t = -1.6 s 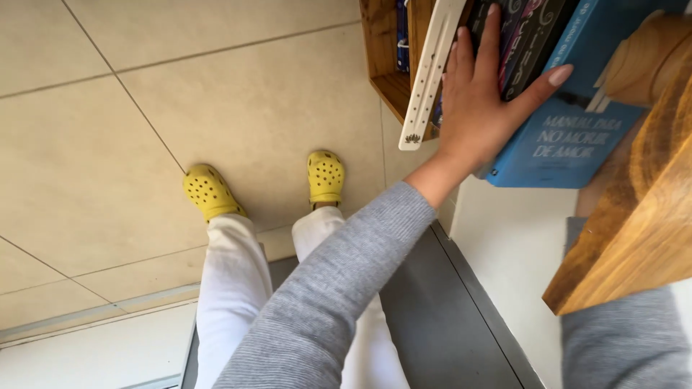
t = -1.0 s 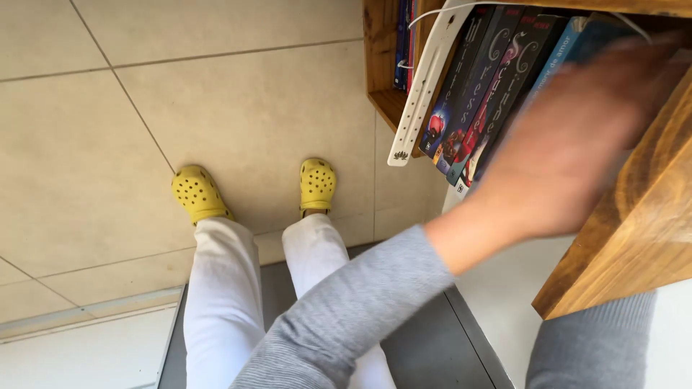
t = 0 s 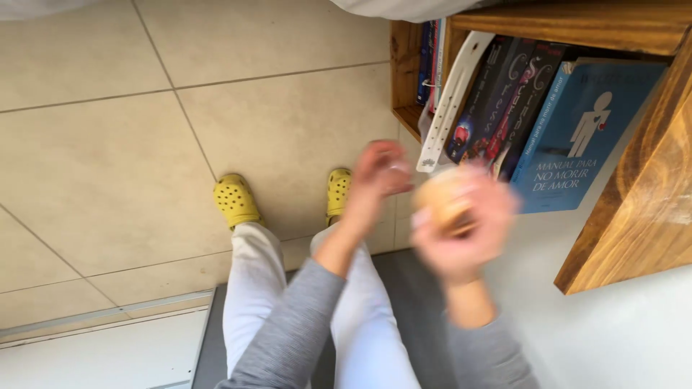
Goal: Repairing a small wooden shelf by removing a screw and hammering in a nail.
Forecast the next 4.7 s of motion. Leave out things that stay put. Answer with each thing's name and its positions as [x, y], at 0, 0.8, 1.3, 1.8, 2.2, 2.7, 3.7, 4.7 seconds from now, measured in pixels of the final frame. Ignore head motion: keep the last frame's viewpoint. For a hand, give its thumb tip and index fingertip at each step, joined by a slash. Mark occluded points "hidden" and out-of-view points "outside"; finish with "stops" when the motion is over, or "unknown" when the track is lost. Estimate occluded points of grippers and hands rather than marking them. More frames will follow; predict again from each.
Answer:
stack of books with blue cover: [546, 119] [546, 119] [546, 119] [546, 119] [514, 71] [523, 103] [178, 102] [151, 117]
brown tape roll: [447, 203] [352, 172] hidden hidden hidden hidden hidden hidden
white cable: [419, 162] outside hidden hidden hidden hidden hidden hidden
right hand: [430, 206]/[473, 187] [347, 155]/[372, 55] unknown

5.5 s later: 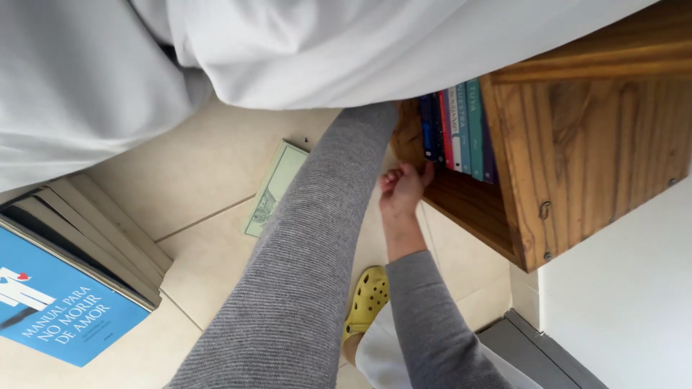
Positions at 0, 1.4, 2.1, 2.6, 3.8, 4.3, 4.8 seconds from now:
wooden zigzag shelf: [568, 151] [568, 151] [568, 151] [568, 151] outside outside outside
stack of books with pink-purple cover: [460, 130] [467, 150] [282, 175] outside stops
left hand: [424, 90]/[418, 71] [366, 83]/[357, 61] [154, 177]/[170, 154] [348, 240]/[354, 235] outside outside outside
right hand: [403, 162]/[430, 161] [475, 167]/[463, 144] [332, 175]/[318, 172] [390, 280]/[385, 273] outside outside unknown

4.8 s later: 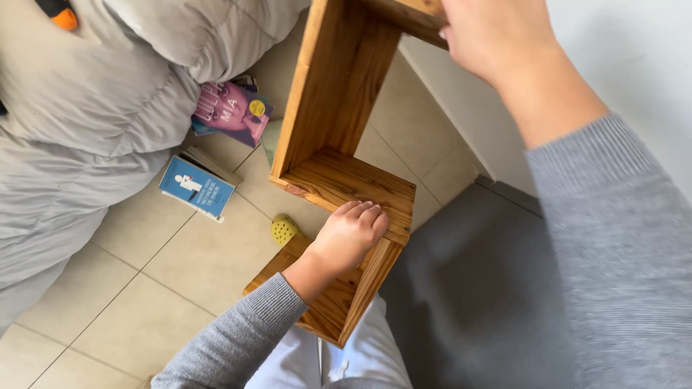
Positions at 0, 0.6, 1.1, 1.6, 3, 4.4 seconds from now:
wooden zigzag shelf: [346, 178] [416, 100] [430, 128] [405, 125] [415, 139] [415, 139]
left hand: [373, 231]/[378, 215] [370, 198]/[383, 181] [377, 170]/[380, 165] [364, 220]/[367, 202] [271, 280]/[277, 271] [263, 301]/[270, 289]
right hand: [444, 31]/[456, 12] [434, 160]/[435, 154] [396, 179]/[391, 188] [386, 219]/[405, 198] [455, 266]/[454, 269] [305, 263]/[287, 211]

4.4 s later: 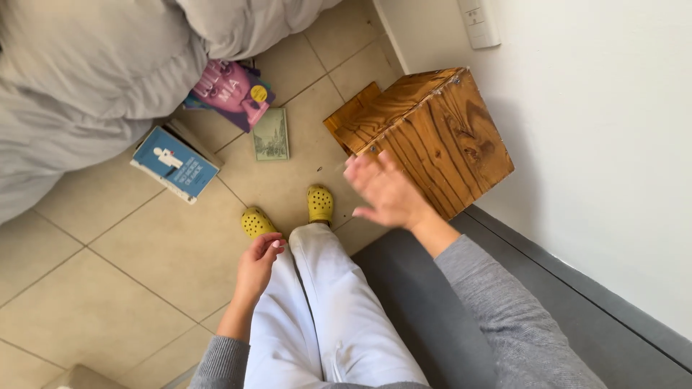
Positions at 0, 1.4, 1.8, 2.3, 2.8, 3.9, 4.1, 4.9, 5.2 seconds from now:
wooden zigzag shelf: [427, 140] [416, 150] [413, 160] [418, 150] [417, 148] [408, 109] stops
left hand: [277, 243]/[281, 236] [399, 192]/[385, 179] [400, 193]/[386, 179] [397, 197]/[389, 189] [391, 200]/[383, 191] [424, 224]/[452, 240] [458, 232]/[455, 204] [149, 264]/[133, 252] [55, 158]/[49, 152]
right hand: [357, 205]/[357, 162] [442, 82]/[439, 66] [402, 112]/[434, 68] [454, 95]/[481, 61] [496, 128]/[537, 118] [425, 261]/[451, 226] [475, 288]/[465, 264] [232, 134]/[229, 122] [4, 68]/[1, 60]

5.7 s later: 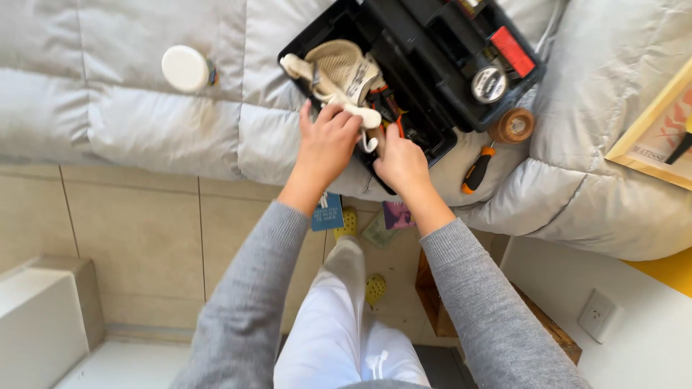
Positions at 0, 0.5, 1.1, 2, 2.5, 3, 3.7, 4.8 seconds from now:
wooden-handled hammer: [373, 124] [423, 128] [375, 145] [393, 157] stops
small clear jar: [205, 73] [217, 86] [285, 246] [230, 235] [183, 109] [183, 120] [194, 98] [200, 94]
white jar lid: [184, 68] [212, 73] [288, 225] [232, 233] [230, 105] [231, 99] stops
white-capped nail: hidden hidden hidden hidden hidden hidden [235, 107] [234, 152]
white work gloves: [337, 81] [347, 102] stops
left hand: [358, 136]/[359, 121] [239, 92]/[187, 50] [306, 245]/[284, 199] [243, 258]/[273, 208] [194, 139]/[194, 90] [185, 141]/[196, 99] [206, 133]/[189, 70] [233, 156]/[242, 148]
right hand: [379, 158]/[391, 139] [436, 189]/[451, 176] [402, 192]/[412, 177] [236, 266]/[223, 213] [230, 112]/[227, 99] [198, 139]/[199, 123] [236, 114]/[237, 106] [318, 129]/[318, 115]

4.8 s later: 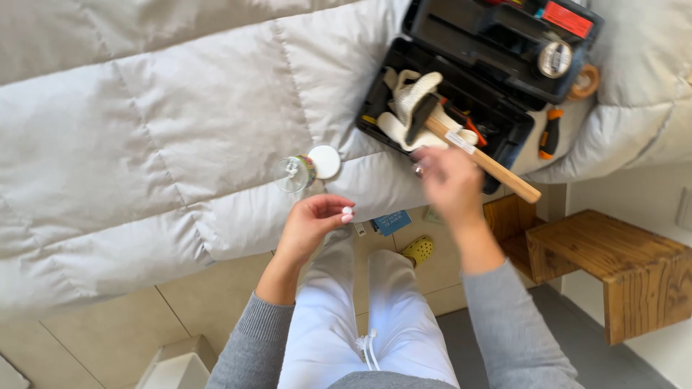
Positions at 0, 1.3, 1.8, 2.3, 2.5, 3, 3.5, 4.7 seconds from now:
wooden-handled hammer: [470, 149] [556, 371] [544, 342] [554, 336] [556, 334] [563, 335] [562, 335] [561, 329]
white-capped nail: [347, 213] [605, 325] [591, 310] [588, 308] [587, 308] [587, 306] [588, 307] [593, 304]
left hand: [349, 217]/[351, 205] [601, 326]/[609, 323] [586, 312]/[594, 311] [584, 309]/[592, 307] [582, 307]/[592, 307] [583, 307]/[591, 306] [585, 305]/[592, 306] [588, 305]/[598, 304]
right hand: [424, 165]/[422, 153] [559, 375]/[552, 373] [546, 346]/[541, 343] [555, 338]/[554, 338] [557, 336]/[556, 336] [564, 337]/[564, 337] [562, 336]/[564, 337] [561, 330]/[564, 331]

